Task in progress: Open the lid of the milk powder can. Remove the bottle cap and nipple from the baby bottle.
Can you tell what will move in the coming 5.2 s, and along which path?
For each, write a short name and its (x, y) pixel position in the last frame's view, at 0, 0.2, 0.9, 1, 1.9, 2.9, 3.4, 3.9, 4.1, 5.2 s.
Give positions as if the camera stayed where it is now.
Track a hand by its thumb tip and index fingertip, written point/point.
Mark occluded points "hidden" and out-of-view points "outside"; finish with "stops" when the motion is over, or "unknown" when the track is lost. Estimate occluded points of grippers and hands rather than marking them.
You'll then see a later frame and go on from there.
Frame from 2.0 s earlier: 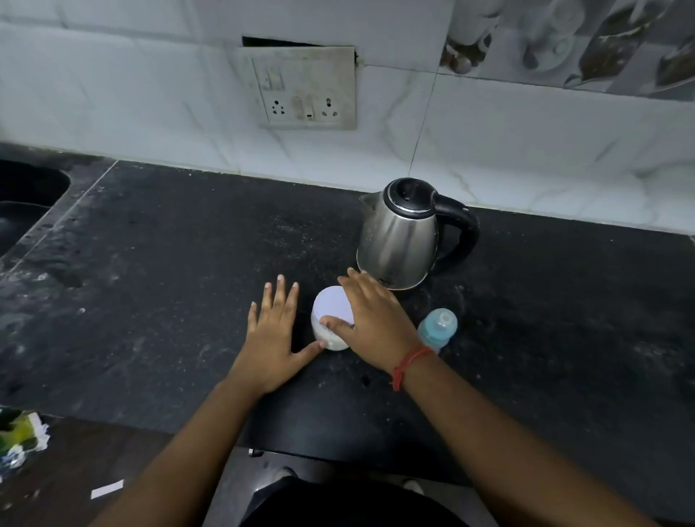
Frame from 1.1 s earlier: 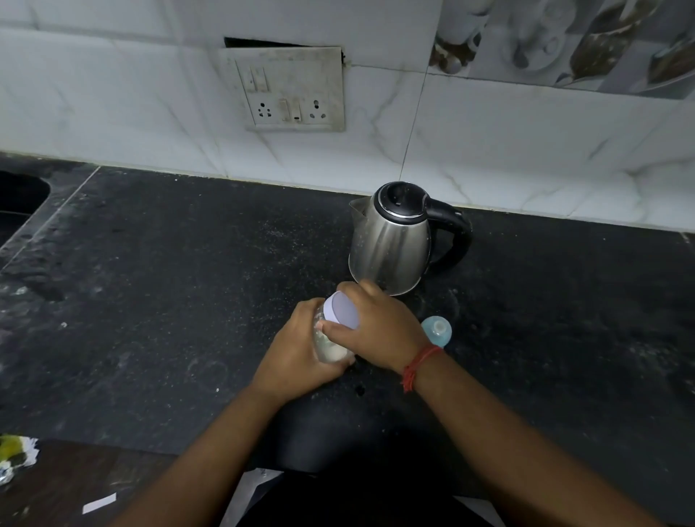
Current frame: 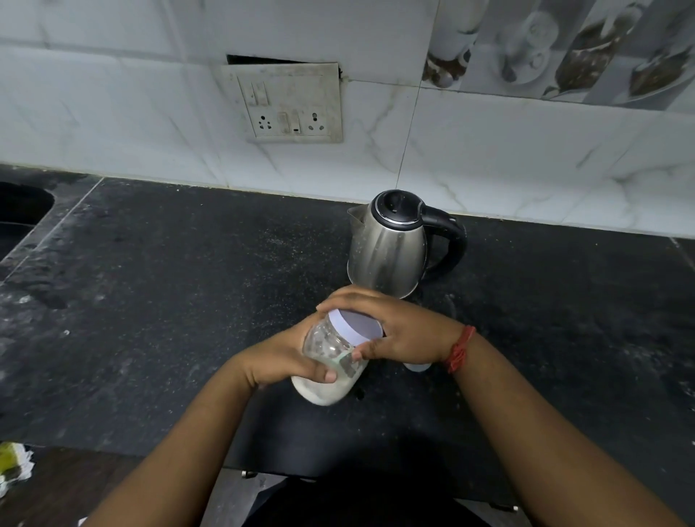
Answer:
clear milk powder jar: (331, 364) (330, 341) (287, 320) (284, 324) (287, 328) stops
round lavender lid: (356, 327) (362, 300) (344, 343) stops
clear baby bottle: (417, 365) (417, 365) (417, 365) (417, 365) hidden (440, 344) (439, 346) (412, 344) (409, 345) (452, 339)
clear dome bottle cap: (434, 332) (434, 332) (434, 332) (434, 332) (434, 332) (471, 324) (473, 316) (477, 356) (477, 361) hidden
nipple with turquoise ring: (430, 339) (430, 339) (430, 339) (430, 339) hidden (442, 332) (439, 329) (412, 321) (412, 322) (465, 305)
mint green measuring spoon: (343, 361) (338, 330) (291, 309) (289, 312) hidden (296, 323) stops
left hand: (337, 381)/(350, 318) (339, 366)/(334, 305) (302, 349)/(279, 298) (298, 353)/(277, 302) (322, 331)/(290, 267) (438, 359)/(432, 326) (445, 363)/(437, 327) (418, 355)/(411, 313) (416, 356)/(409, 315) (451, 356)/(453, 318)
right hand: (347, 353)/(321, 305) (350, 323)/(336, 273) (328, 360)/(355, 347) (329, 365)/(353, 350) (360, 327)/(373, 310) (450, 320)/(452, 311) (449, 320)/(451, 303) (466, 368)/(473, 339) (465, 368)/(484, 335) (439, 319)/(433, 310)

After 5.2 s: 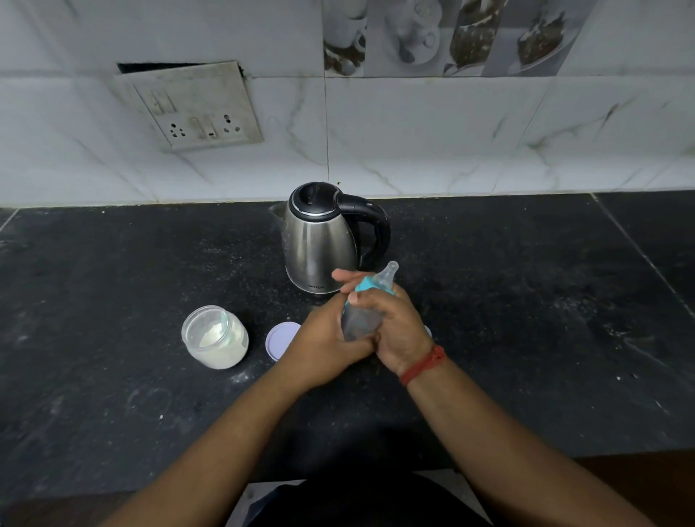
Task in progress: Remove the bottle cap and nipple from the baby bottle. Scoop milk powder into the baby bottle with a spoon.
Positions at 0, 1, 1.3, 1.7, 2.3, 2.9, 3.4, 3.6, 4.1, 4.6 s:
clear baby bottle: (361, 321) (339, 313) (339, 311) (336, 315) (327, 316) (338, 334) (325, 339) stops
nipple with turquoise ring: (376, 286) (350, 279) (351, 280) (350, 282) (379, 299) (379, 339) stops
left hand: (373, 337)/(371, 299) (360, 325)/(358, 292) (359, 325)/(357, 291) (355, 330)/(353, 298) (348, 336)/(333, 300) (347, 355)/(337, 325) (348, 354)/(325, 309) (327, 338)/(301, 291) (234, 335)/(200, 289) (228, 356)/(190, 312)
right hand: (351, 303)/(345, 295) (359, 285)/(357, 253) (352, 283)/(355, 253) (346, 288)/(345, 276) (373, 308)/(379, 287) (372, 348)/(377, 332) (380, 337)/(396, 311) (375, 307)/(391, 276) (257, 301)/(269, 254) (224, 326)/(227, 304)

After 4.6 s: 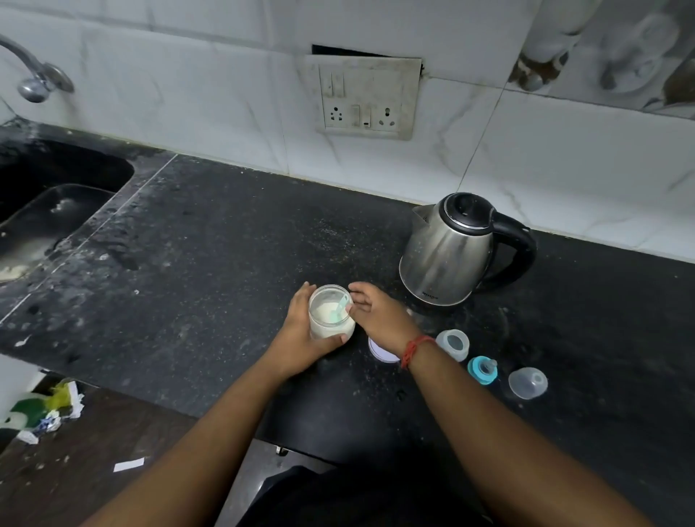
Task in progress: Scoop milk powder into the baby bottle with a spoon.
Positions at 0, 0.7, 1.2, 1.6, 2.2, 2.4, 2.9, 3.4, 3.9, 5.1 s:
clear milk powder jar: (331, 314) (358, 315) (382, 307) (393, 310) (392, 308) (389, 310) (379, 308) (361, 308) (356, 309) (333, 304)
mint green measuring spoon: (341, 309) (364, 317) (392, 306) (404, 307) (405, 318) (407, 315) (406, 302) (378, 307) (370, 313) (362, 291)
left hand: (349, 339)/(314, 286) (377, 339)/(357, 288) (405, 330)/(378, 277) (417, 336)/(391, 281) (417, 335)/(393, 279) (412, 338)/(391, 280) (396, 333)/(370, 278) (378, 333)/(356, 279) (375, 334)/(357, 280) (346, 325)/(332, 283)
right hand: (346, 309)/(348, 288) (367, 314)/(375, 300) (399, 301)/(397, 300) (413, 301)/(408, 299) (403, 308)/(403, 304) (397, 318)/(399, 317) (416, 300)/(424, 309) (378, 302)/(384, 305) (366, 311)/(367, 313) (374, 297)/(379, 300)

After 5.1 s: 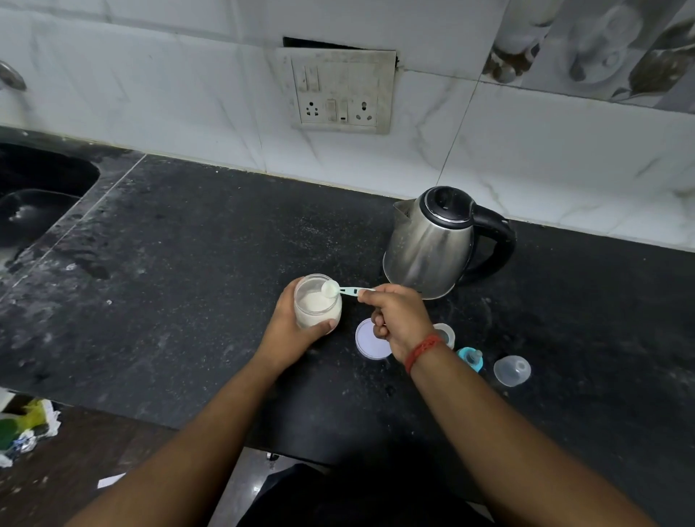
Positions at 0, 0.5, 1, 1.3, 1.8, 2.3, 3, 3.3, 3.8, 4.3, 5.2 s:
clear baby bottle: (443, 337) (443, 337) (443, 337) (443, 337) (456, 335) (427, 316) (419, 316) (421, 316) (426, 316) (434, 321) (436, 340)
mint green measuring spoon: (346, 290) (354, 284) (468, 284) (499, 301) (483, 307) (452, 306) (441, 311) (444, 313) (450, 312) (468, 307) (504, 305)
left hand: (332, 325)/(316, 283) (331, 320)/(293, 262) (421, 327)/(403, 262) (447, 362)/(437, 305) (452, 351)/(451, 318) (433, 333)/(422, 293) (429, 333)/(419, 295) (436, 334)/(425, 296) (443, 334)/(432, 297) (448, 341)/(442, 303) (447, 358)/(431, 304)
right hand: (359, 296)/(364, 299) (367, 290)/(370, 293) (485, 295)/(483, 299) (522, 311)/(519, 315) (505, 317)/(505, 322) (475, 309)/(479, 324) (458, 311)/(462, 318) (459, 313)/(466, 322) (468, 315)/(477, 325) (492, 312)/(499, 324) (524, 320)/(526, 324)

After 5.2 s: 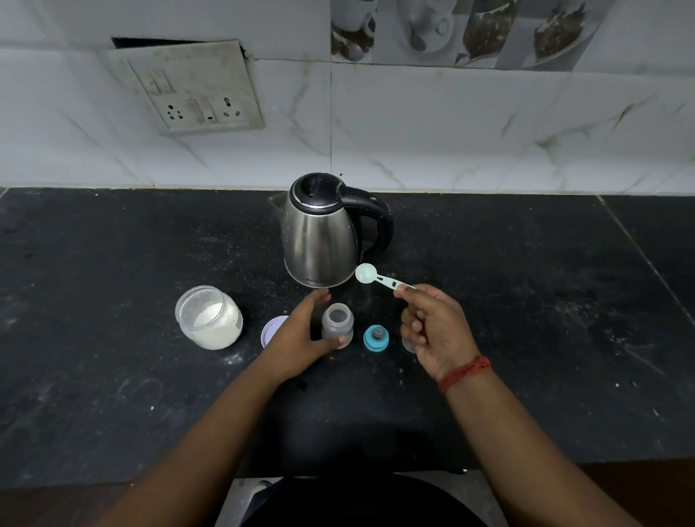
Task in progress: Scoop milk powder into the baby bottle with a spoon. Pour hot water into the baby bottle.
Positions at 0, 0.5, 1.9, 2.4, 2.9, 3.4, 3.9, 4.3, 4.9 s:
clear baby bottle: (338, 325) (338, 325) (338, 325) (338, 325) (340, 326) (331, 318) (290, 265) (283, 234) (266, 234)
mint green measuring spoon: (382, 279) (257, 276) (215, 315) (215, 315) (215, 315) (215, 315) hidden hidden hidden
steel kettle with black handle: (320, 231) (320, 231) (320, 231) (320, 231) (321, 232) (330, 234) (377, 228) (383, 226) (379, 260)
left hand: (344, 341)/(326, 291) (216, 318)/(179, 270) (299, 322)/(281, 271) (345, 337)/(336, 289) (350, 341)/(346, 307) (342, 330)/(337, 301) (306, 266)/(296, 242) (304, 244)/(290, 210) (287, 253)/(272, 218)
right hand: (396, 290)/(398, 294) (271, 281)/(277, 288) (342, 245)/(348, 242) (374, 231)/(390, 213) (367, 238)/(372, 231) (375, 250)/(379, 236) (434, 242)/(449, 233) (457, 233)/(473, 225) (457, 245)/(481, 237)

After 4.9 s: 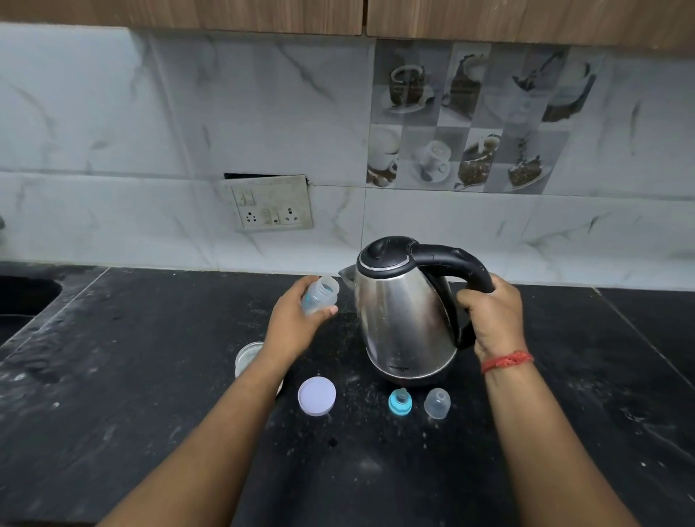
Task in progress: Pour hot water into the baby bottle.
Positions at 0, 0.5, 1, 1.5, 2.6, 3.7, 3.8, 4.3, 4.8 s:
steel kettle with black handle: (404, 312) (404, 311) (400, 303) (395, 296) (389, 285) (385, 298) (384, 297) (366, 298) (361, 301)
left hand: (334, 310)/(325, 284) (334, 307)/(322, 278) (334, 311)/(318, 286) (329, 304)/(315, 280) (329, 297)/(317, 273) (330, 301)/(315, 277) (330, 301)/(315, 279) (326, 308)/(311, 289) (326, 310)/(311, 290)
right hand: (460, 304)/(475, 295) (454, 296)/(469, 291) (448, 281)/(465, 272) (439, 270)/(454, 262) (430, 261)/(436, 254) (431, 290)/(434, 279) (430, 292)/(432, 283) (407, 303)/(410, 289) (401, 307)/(406, 297)

